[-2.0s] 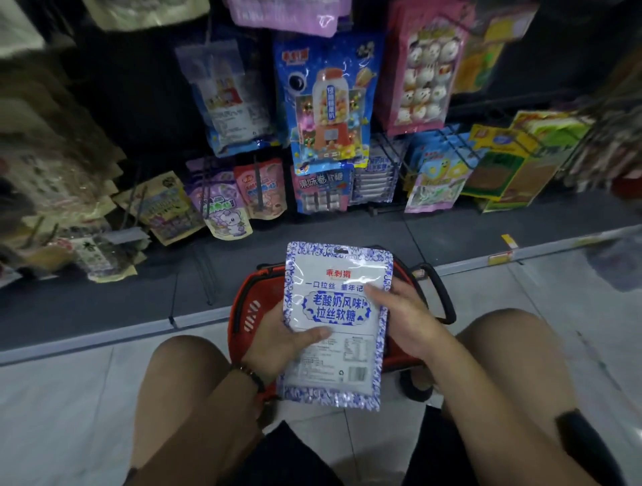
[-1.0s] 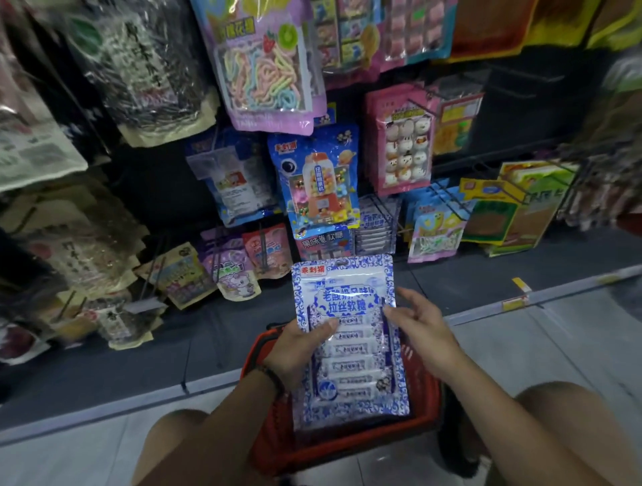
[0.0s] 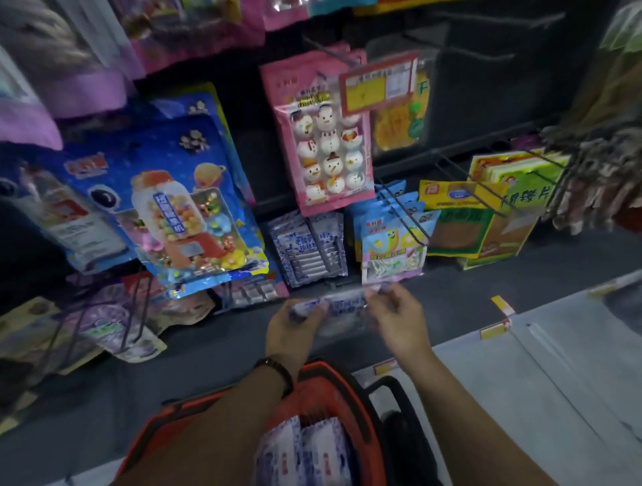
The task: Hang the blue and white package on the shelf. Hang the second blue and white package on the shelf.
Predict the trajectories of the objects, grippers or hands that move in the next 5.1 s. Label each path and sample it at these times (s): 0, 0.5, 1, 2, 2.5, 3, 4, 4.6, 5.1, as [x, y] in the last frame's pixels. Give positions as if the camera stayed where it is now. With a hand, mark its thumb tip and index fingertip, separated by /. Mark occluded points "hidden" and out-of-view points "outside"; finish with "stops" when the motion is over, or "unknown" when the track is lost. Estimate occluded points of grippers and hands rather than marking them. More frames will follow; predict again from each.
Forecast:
blue and white candy package: [339, 309] [331, 308] [334, 307] [317, 264] stops
blue and white candy package: [279, 457] [279, 457] [279, 457] [279, 457] [240, 485] [232, 479] outside [218, 478] [204, 473]
left hand: [323, 304]/[311, 316] [315, 284]/[300, 309] [314, 278]/[305, 304] [291, 282]/[294, 300] outside [219, 466]/[227, 468] outside [173, 474]/[146, 464] [216, 465]/outside
right hand: [364, 290]/[371, 302] [352, 273]/[374, 267] [353, 276]/[375, 265] [311, 325]/[318, 317] [274, 464]/[286, 460] outside outside/[244, 474] [256, 472]/[249, 444] [245, 450]/[222, 452]

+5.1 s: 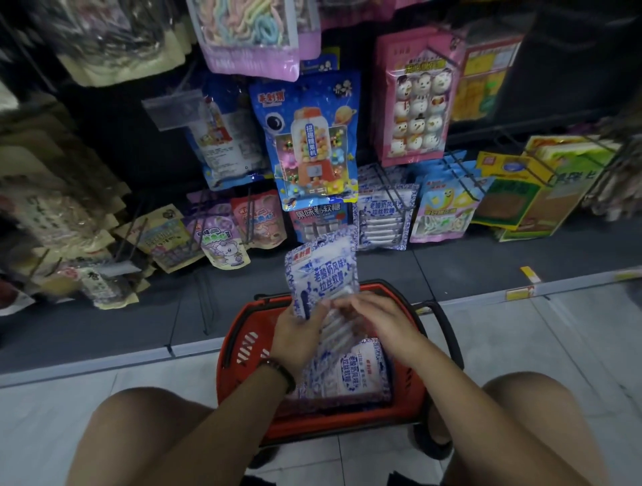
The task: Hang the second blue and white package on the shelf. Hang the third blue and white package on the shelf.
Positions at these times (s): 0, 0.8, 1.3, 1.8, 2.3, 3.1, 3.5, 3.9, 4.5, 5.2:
blue and white candy package: [326, 306] [380, 252] [388, 245] [391, 241] [385, 226] stops
blue and white candy package: [351, 376] [351, 376] [351, 376] [351, 376] [351, 376] [337, 375] [338, 378] [332, 376] [314, 359] [336, 341]
left hand: [334, 303]/[331, 321] [358, 254]/[343, 270] [384, 230]/[377, 244] [380, 222]/[373, 237] [373, 201]/[354, 219] [323, 339]/[318, 342] [316, 371]/[312, 374] [311, 372]/[306, 374] [289, 356]/[287, 318] [305, 353]/[268, 331]
right hand: [351, 298]/[335, 299] [407, 240]/[419, 257] [419, 228]/[419, 236] [425, 207]/[434, 212] [392, 226]/[398, 220] [355, 344]/[363, 356] [363, 368]/[379, 364] [366, 379]/[371, 382] [329, 328]/[322, 328] [350, 336]/[347, 322]

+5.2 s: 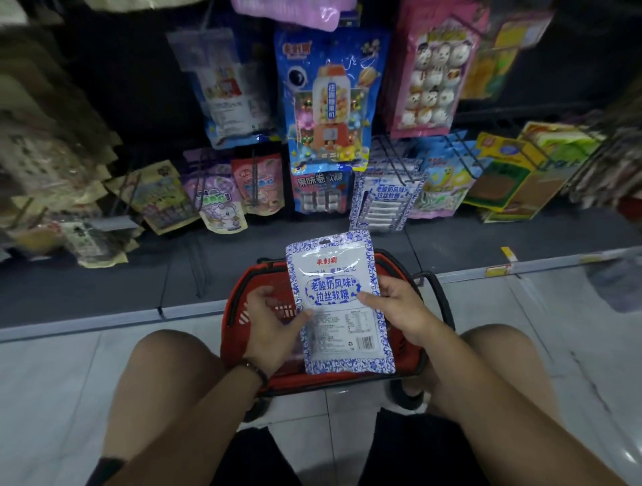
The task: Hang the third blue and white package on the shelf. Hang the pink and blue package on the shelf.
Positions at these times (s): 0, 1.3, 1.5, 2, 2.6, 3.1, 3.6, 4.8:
blue and white candy package: [339, 304] [349, 266] [368, 225] [388, 222] [393, 217] [387, 210] [387, 202] [387, 202]
left hand: [316, 310]/[278, 290] [333, 264]/[335, 264] [356, 222]/[341, 236] [379, 208]/[377, 217] [386, 189]/[372, 206] [376, 179]/[364, 199] [362, 235]/[360, 239] [302, 292]/[295, 296]
right hand: [358, 296]/[354, 285] [380, 248]/[388, 252] [404, 217]/[412, 221] [421, 202]/[420, 217] [425, 189]/[435, 189] [405, 200]/[414, 188] [371, 244]/[366, 246] [325, 336]/[324, 334]

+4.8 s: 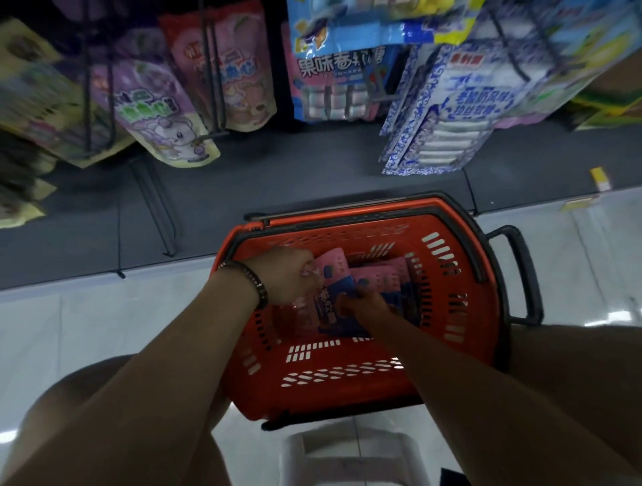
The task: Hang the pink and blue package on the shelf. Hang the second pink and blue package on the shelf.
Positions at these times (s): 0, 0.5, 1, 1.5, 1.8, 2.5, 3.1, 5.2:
pink and blue candy package: [321, 296] [340, 293] [368, 288] [359, 271] [378, 271] [364, 194] [370, 148] [344, 105]
pink and blue candy package: [376, 283] [376, 283] [376, 283] [376, 283] [376, 283] [376, 283] [376, 283] [347, 299]
left hand: [321, 277]/[308, 276] [314, 319]/[312, 281] [336, 329]/[332, 293] [527, 480]/[448, 342] [385, 350]/[397, 332] [353, 211]/[339, 200] [352, 117]/[358, 109] [331, 287]/[322, 285]
right hand: [346, 305]/[344, 303] [374, 309]/[365, 297] [448, 382]/[421, 336] [458, 364]/[404, 338] [497, 300]/[520, 250] [431, 193]/[436, 186] [433, 95]/[414, 103] [377, 316]/[380, 315]

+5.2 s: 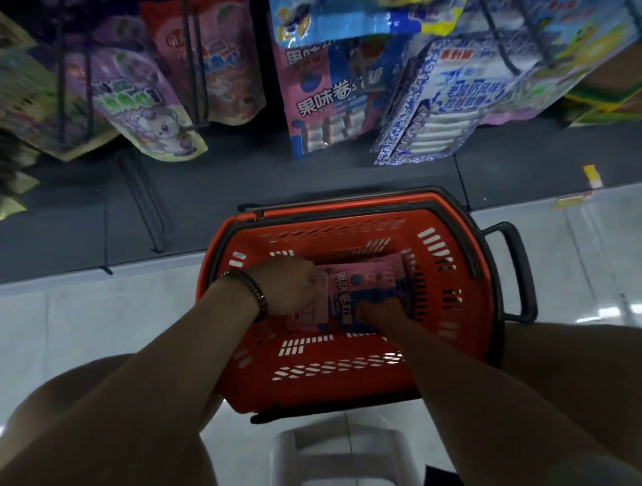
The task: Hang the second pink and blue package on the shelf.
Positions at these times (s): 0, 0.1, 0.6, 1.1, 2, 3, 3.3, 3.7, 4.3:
pink and blue candy package: [339, 296] [332, 297] [329, 290] [340, 281] [357, 296] [361, 238] [375, 179] [366, 141] [354, 113]
left hand: [320, 285]/[312, 282] [317, 281]/[309, 276] [301, 282]/[295, 264] [322, 302]/[328, 270] [388, 402]/[346, 317] [311, 247]/[316, 267] [319, 186]/[327, 178] [323, 129]/[337, 126] [304, 109]/[319, 121]
right hand: [369, 313]/[371, 312] [364, 309]/[366, 307] [351, 294]/[342, 290] [401, 255]/[410, 249] [382, 321]/[383, 295] [412, 239]/[414, 227] [413, 171]/[422, 175] [408, 113]/[407, 123] [398, 79]/[387, 102]

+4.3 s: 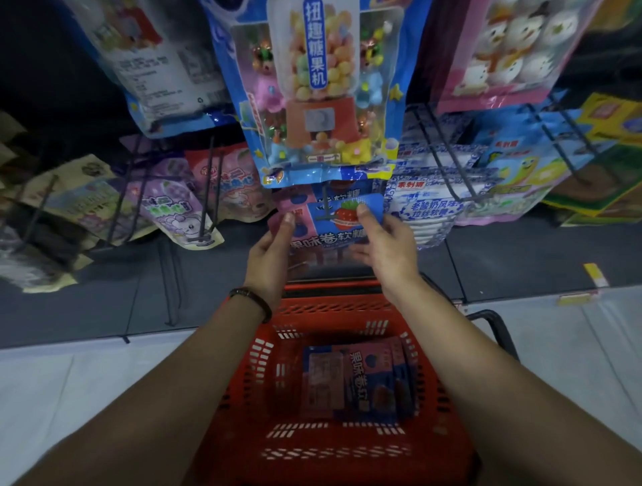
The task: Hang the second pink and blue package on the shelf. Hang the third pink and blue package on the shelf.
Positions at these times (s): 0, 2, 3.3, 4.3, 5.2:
pink and blue candy package: [349, 382] [341, 373] [338, 339] [329, 341] [336, 253]
left hand: [290, 221]/[301, 230] [316, 373]/[307, 375] [270, 383]/[264, 366] [285, 386]/[292, 361] [294, 257]/[298, 256]
right hand: [359, 204]/[354, 218] [363, 391]/[367, 381] [363, 403]/[361, 375] [375, 374]/[370, 355] [372, 250]/[369, 250]

